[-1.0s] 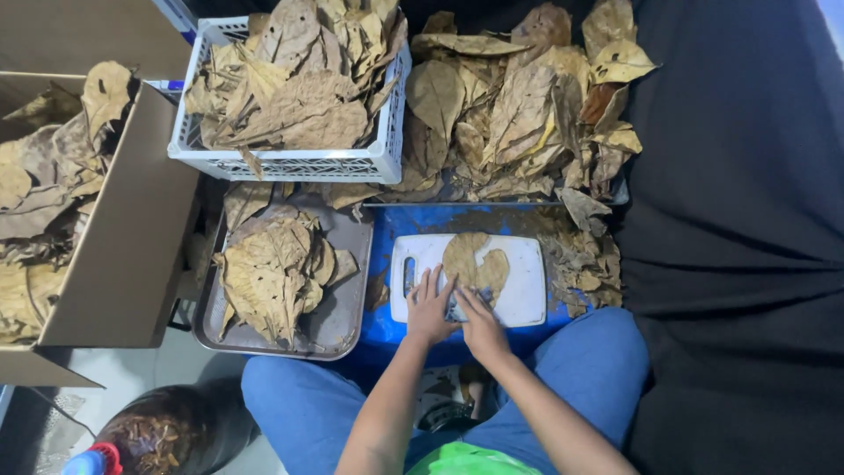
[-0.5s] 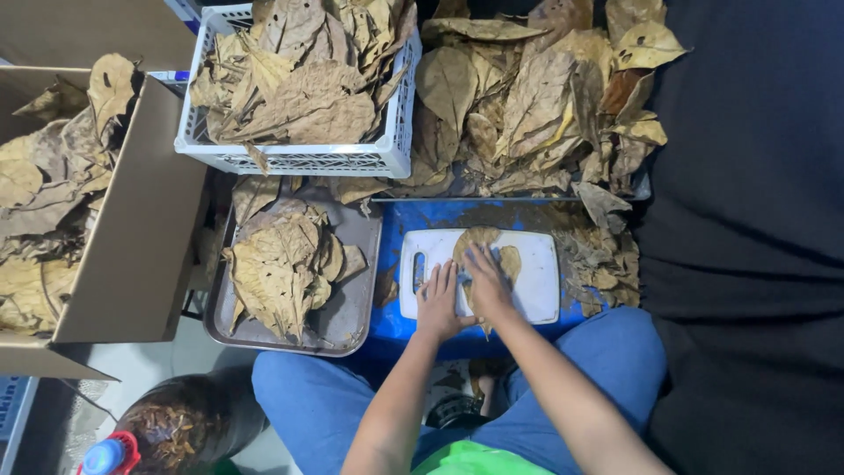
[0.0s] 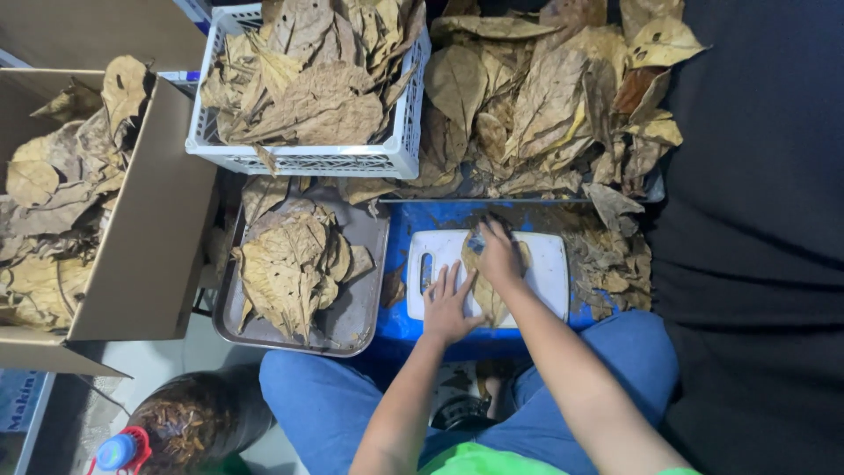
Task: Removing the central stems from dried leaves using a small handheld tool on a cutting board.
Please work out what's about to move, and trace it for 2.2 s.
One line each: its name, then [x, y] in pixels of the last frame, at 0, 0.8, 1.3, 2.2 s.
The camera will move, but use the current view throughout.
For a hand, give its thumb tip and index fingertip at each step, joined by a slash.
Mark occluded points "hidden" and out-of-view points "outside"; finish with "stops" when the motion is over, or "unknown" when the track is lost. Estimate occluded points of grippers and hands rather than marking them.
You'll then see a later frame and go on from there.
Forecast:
small blue and dark handheld tool: [485, 236] [487, 297] [483, 246] [490, 308]
right hand: [487, 250]/[480, 226] [489, 309]/[473, 289] [486, 258]/[470, 239] [497, 326]/[482, 298]

